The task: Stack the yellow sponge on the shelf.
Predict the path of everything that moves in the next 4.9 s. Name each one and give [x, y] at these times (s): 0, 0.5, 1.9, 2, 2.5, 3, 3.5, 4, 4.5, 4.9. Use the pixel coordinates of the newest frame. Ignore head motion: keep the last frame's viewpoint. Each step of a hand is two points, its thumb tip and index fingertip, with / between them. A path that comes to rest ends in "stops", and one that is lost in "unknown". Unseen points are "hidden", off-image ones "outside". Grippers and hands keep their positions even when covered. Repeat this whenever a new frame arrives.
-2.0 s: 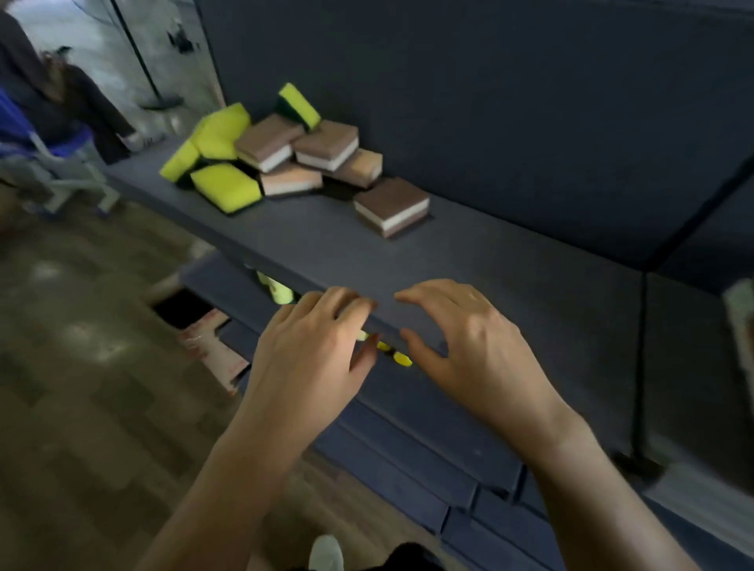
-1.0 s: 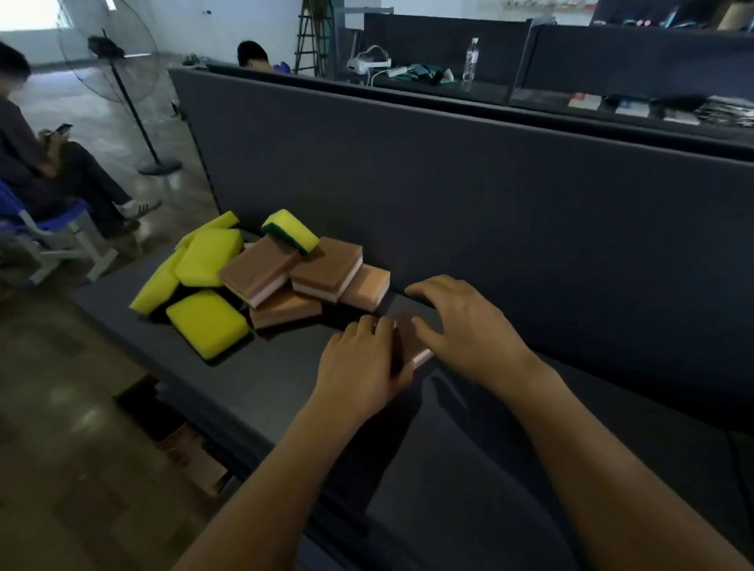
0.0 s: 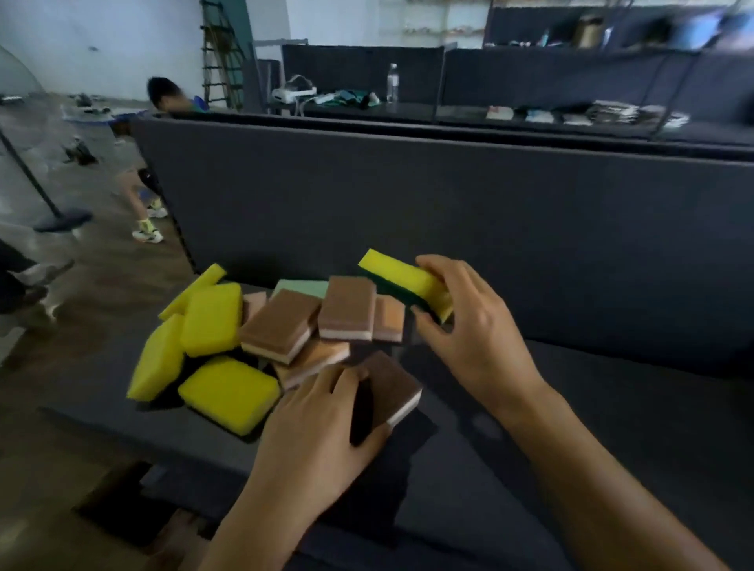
brown sponge: [384, 391] outside outside outside outside outside outside stops
yellow sponge with green scouring side: [406, 284] outside outside outside outside outside outside outside outside outside
left hand: [394, 417]/[370, 364] outside outside outside outside outside outside outside outside outside
right hand: [414, 310]/[418, 262] outside unknown

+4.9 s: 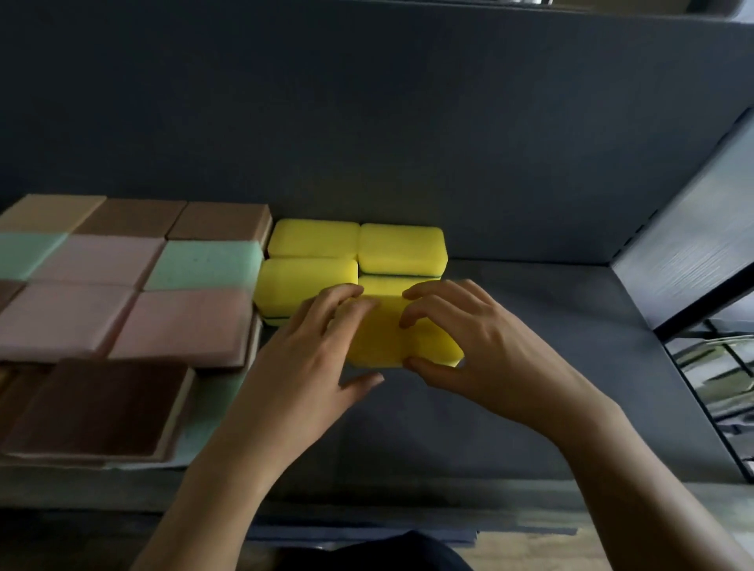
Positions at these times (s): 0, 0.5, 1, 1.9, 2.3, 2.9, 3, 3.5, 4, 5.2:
brown sponge: [104, 410] [104, 410] [104, 410] [104, 410] [104, 410] [104, 410] [104, 410] [112, 409] [124, 428] [126, 446]
yellow sponge with green scouring side: [401, 332] [413, 316] [403, 288] [397, 288] [396, 288] [407, 294] stops
left hand: [383, 383]/[372, 306] [345, 360]/[336, 303] [334, 329]/[344, 289] [320, 322]/[342, 289] [326, 327]/[343, 290] [228, 424]/[218, 385] [191, 441]/[178, 396] [62, 461]/[77, 392] [43, 500]/[67, 413] [30, 526]/[52, 426]
right hand: [408, 367]/[404, 323] [422, 346]/[412, 303] [405, 313]/[405, 279] [378, 322]/[365, 282] [376, 328]/[369, 278] [271, 386]/[254, 348] [232, 412]/[212, 366] [83, 460]/[115, 387] [77, 494]/[123, 403] [74, 535]/[105, 431]

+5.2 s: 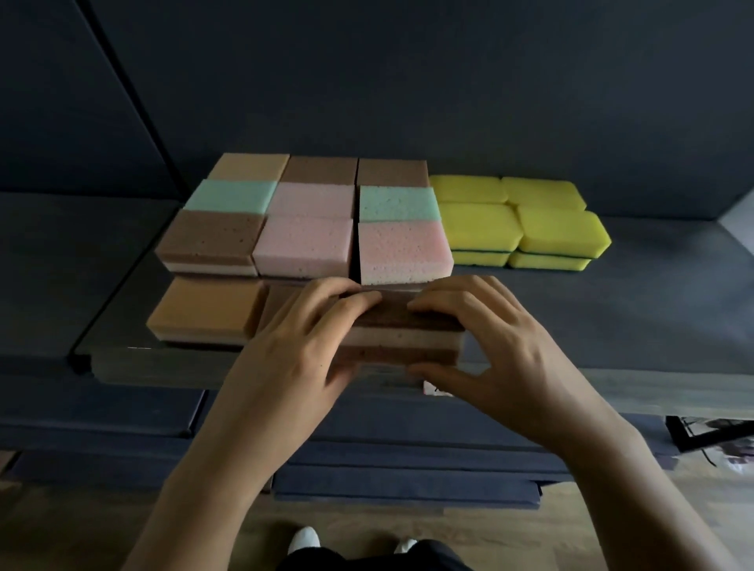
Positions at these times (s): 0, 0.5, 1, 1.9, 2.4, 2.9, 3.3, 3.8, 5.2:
brown sponge: [398, 325] [344, 315] [359, 335] [399, 313] [403, 311] [393, 305] [389, 303] [392, 299] [401, 298]
left hand: [354, 372]/[371, 297] [312, 354]/[307, 254] [324, 384]/[323, 287] [328, 361]/[324, 311] [329, 358]/[333, 319] [319, 350]/[324, 314] [326, 349]/[326, 313] [334, 347]/[330, 312] [159, 320]/[175, 290]
right hand: [410, 368]/[414, 299] [368, 308]/[370, 260] [338, 374]/[351, 290] [392, 344]/[390, 279] [393, 353]/[395, 282] [380, 347]/[381, 277] [375, 342]/[379, 277] [374, 332]/[379, 276] [190, 313]/[195, 281]

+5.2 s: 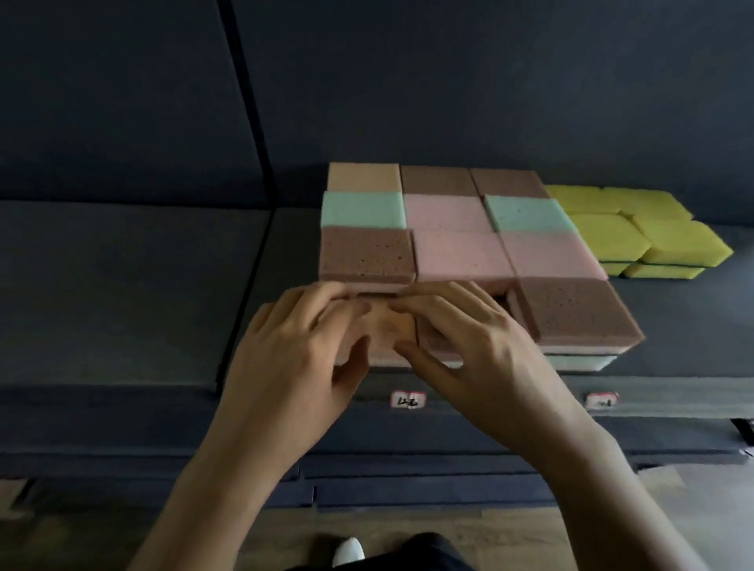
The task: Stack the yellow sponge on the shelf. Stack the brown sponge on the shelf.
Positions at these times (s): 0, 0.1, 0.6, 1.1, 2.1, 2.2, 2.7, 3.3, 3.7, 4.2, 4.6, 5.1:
brown sponge: hidden hidden outside outside outside outside outside outside [99, 338] [229, 328] [234, 324] [211, 320]
brown sponge: hidden hidden outside outside outside outside outside outside [195, 391] [274, 377] [280, 376] [315, 387]
left hand: [358, 346]/[360, 313] [310, 352]/[310, 318] [64, 446]/[44, 420] outside outside outside outside outside [41, 381]/[80, 312] [194, 367]/[208, 307] [206, 356]/[234, 289] [242, 405]/[297, 335]
right hand: [400, 339]/[393, 303] [358, 343]/[350, 304] [116, 391]/[104, 353] outside outside outside outside outside [110, 427]/[145, 372] [195, 411]/[256, 352] [199, 411]/[250, 338] [253, 431]/[290, 352]

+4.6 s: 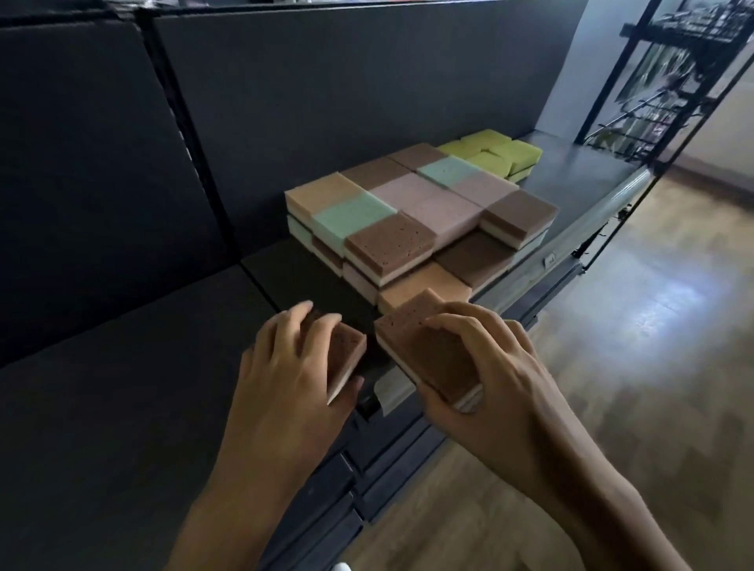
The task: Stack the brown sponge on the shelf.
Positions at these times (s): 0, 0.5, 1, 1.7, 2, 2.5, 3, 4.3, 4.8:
brown sponge: [333, 356] [305, 370] stops
brown sponge: [431, 347] [448, 343] [488, 282] [489, 248] [488, 245] [476, 245] [481, 240] [477, 243] [472, 244]
left hand: [359, 380]/[338, 317] [426, 383]/[434, 307] [509, 309]/[491, 259] [507, 272]/[494, 232] [511, 260]/[491, 228] [498, 265]/[480, 229] [505, 255]/[484, 224] [499, 258]/[496, 215] [493, 272]/[494, 215]
right hand: [417, 402]/[424, 321] [451, 390]/[440, 320] [513, 305]/[496, 246] [537, 254]/[522, 210] [538, 246]/[522, 202] [519, 247]/[503, 215] [523, 244]/[506, 213] [526, 241]/[510, 211] [521, 253]/[504, 211]

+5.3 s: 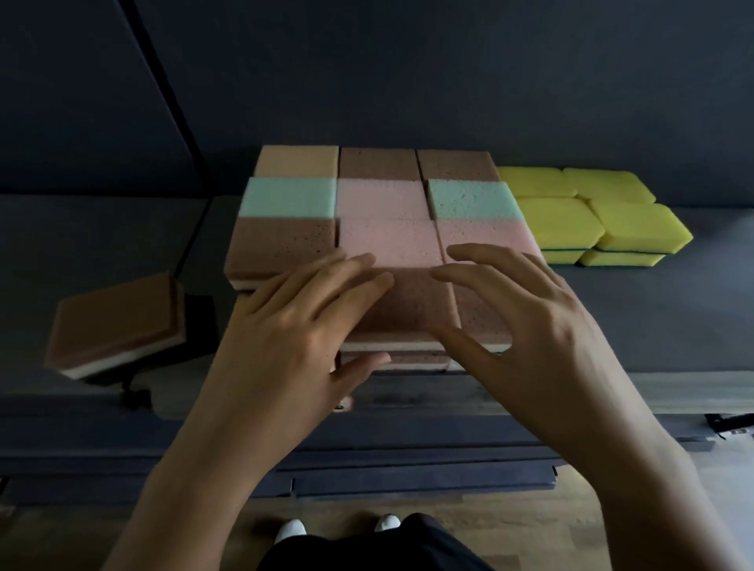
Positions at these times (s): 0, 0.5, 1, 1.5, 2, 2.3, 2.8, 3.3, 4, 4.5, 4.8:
brown sponge: [115, 325] [136, 321] [151, 318] [197, 307] [274, 317] [287, 319] [290, 311] [290, 309] [286, 310] [246, 324] [246, 324]
left hand: [378, 356]/[376, 281] [140, 357]/[126, 296] [127, 365]/[129, 297] [170, 358]/[180, 275] [260, 366]/[271, 294] [268, 367]/[280, 297] [285, 355]/[302, 297] [298, 366]/[308, 294] [304, 357]/[316, 284] [132, 385]/[124, 340] outside
right hand: [435, 323]/[439, 273] [167, 317]/[176, 267] [151, 326]/[171, 284] [263, 308]/[280, 261] [344, 362]/[350, 286] [356, 366]/[350, 288] [358, 361]/[354, 288] [356, 362]/[357, 279] [357, 358]/[351, 275] [184, 362]/[172, 309] outside

